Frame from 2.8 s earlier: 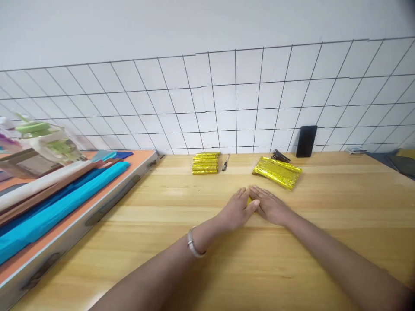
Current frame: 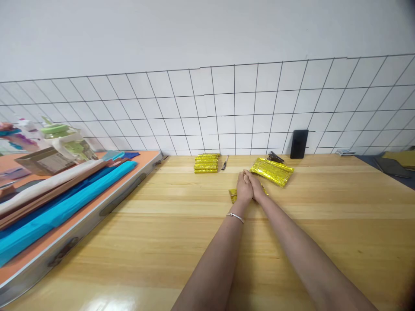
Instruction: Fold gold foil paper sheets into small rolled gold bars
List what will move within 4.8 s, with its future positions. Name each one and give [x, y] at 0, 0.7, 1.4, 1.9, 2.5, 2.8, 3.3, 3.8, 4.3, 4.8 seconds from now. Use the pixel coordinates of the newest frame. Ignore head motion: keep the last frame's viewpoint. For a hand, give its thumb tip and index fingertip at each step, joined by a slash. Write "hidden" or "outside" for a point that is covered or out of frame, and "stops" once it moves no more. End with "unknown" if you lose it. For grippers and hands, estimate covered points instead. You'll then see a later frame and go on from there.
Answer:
left hand: [250, 175]/[251, 170] [246, 182]/[248, 175] [244, 184]/[246, 176] [238, 186]/[239, 178] [231, 186]/[235, 179] [225, 183]/[229, 179] [253, 201]/[253, 188] [241, 218]/[246, 199] [241, 219]/[246, 204] [239, 221]/[242, 200]

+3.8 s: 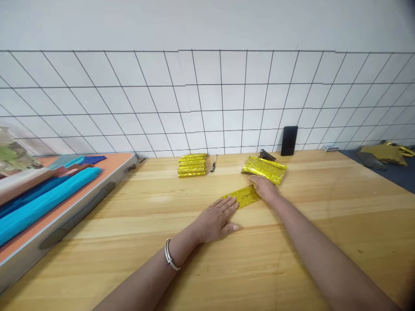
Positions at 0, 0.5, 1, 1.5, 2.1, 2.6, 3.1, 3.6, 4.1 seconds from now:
folded gold foil sheet: [243, 197] [239, 199] [236, 199] [234, 200] [235, 193] [235, 196] stops
left hand: [237, 228]/[241, 205] [237, 230]/[241, 211] [235, 233]/[237, 207] [240, 233]/[240, 213] [237, 230]/[242, 212] [240, 233]/[243, 212] [244, 234]/[244, 211] [234, 229]/[239, 208] [234, 227]/[240, 209]

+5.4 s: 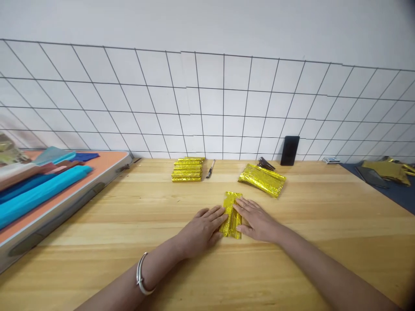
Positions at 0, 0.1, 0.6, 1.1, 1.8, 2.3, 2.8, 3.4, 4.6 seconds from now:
folded gold foil sheet: [232, 214] [232, 214] [229, 205] [229, 204] [228, 217] [228, 220] [229, 217] [228, 215] [229, 212]
left hand: [221, 234]/[230, 216] [222, 235]/[230, 212] [217, 226]/[230, 193] [226, 211]/[229, 189] [222, 241]/[228, 201] [222, 245]/[228, 205] [223, 248]/[233, 213] [225, 247]/[236, 220] [223, 233]/[235, 223]
right hand: [238, 230]/[234, 206] [239, 229]/[233, 205] [238, 218]/[230, 191] unknown

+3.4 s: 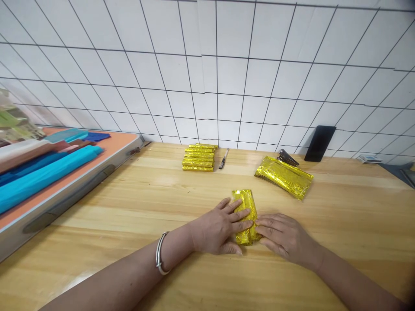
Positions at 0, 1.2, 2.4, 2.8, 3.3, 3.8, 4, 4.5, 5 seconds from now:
left hand: [242, 256]/[254, 223] [239, 237]/[253, 226] [241, 250]/[252, 246] [244, 254]/[256, 248] [239, 255]/[255, 247] [246, 249]/[251, 246] [244, 244]/[248, 243] [242, 237]/[242, 240] [241, 237]/[237, 243]
right hand: [265, 244]/[255, 231] [265, 244]/[257, 235] [266, 243]/[257, 242] [265, 244]/[257, 242] [266, 242]/[257, 240] [263, 239]/[257, 240] [263, 236]/[257, 239] [262, 235]/[259, 237] [262, 234]/[263, 236]

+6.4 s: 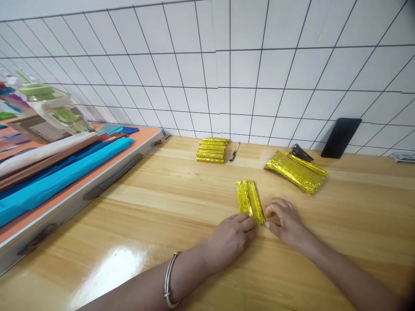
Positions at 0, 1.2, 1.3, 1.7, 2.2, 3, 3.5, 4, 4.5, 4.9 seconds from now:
folded gold foil sheet: [250, 202] [248, 201] [248, 202] [249, 201] [249, 201] [265, 213] [268, 228] [249, 229] [258, 230] [258, 229]
left hand: [254, 236]/[259, 237] [235, 261]/[249, 234] [233, 261]/[248, 235] [248, 274]/[258, 235] [254, 277]/[259, 234] [247, 250]/[256, 231] [246, 246]/[253, 231] [246, 206]/[254, 208] [247, 212]/[259, 209] [242, 212]/[253, 207]
right hand: [267, 222]/[268, 218] [264, 241]/[253, 223] [264, 242]/[253, 224] [262, 242]/[255, 227] [274, 240]/[262, 227] [266, 274]/[255, 252] [284, 225]/[275, 219] [272, 263]/[260, 260] [271, 222]/[265, 204] [272, 222]/[266, 204]

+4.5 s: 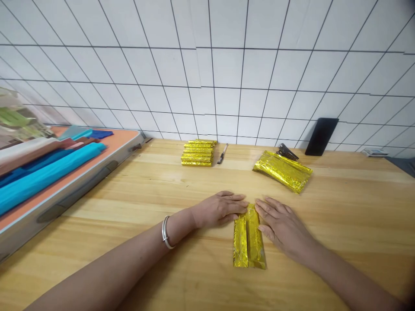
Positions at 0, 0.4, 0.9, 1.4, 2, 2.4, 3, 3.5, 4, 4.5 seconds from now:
left hand: [237, 218]/[249, 213] [232, 218]/[242, 212] [237, 225]/[243, 208] [238, 226]/[244, 210] [234, 239]/[243, 209] [235, 226]/[242, 204] [235, 229]/[245, 211] [243, 228]/[246, 200] [245, 230]/[248, 203] [237, 227]/[243, 205]
right hand: [262, 226]/[255, 207] [262, 225]/[255, 206] [263, 226]/[256, 207] [263, 229]/[255, 207] [263, 242]/[254, 210] [263, 245]/[253, 212] [263, 249]/[252, 215] [258, 235]/[250, 207] [248, 220]/[244, 198] [260, 219]/[254, 200]

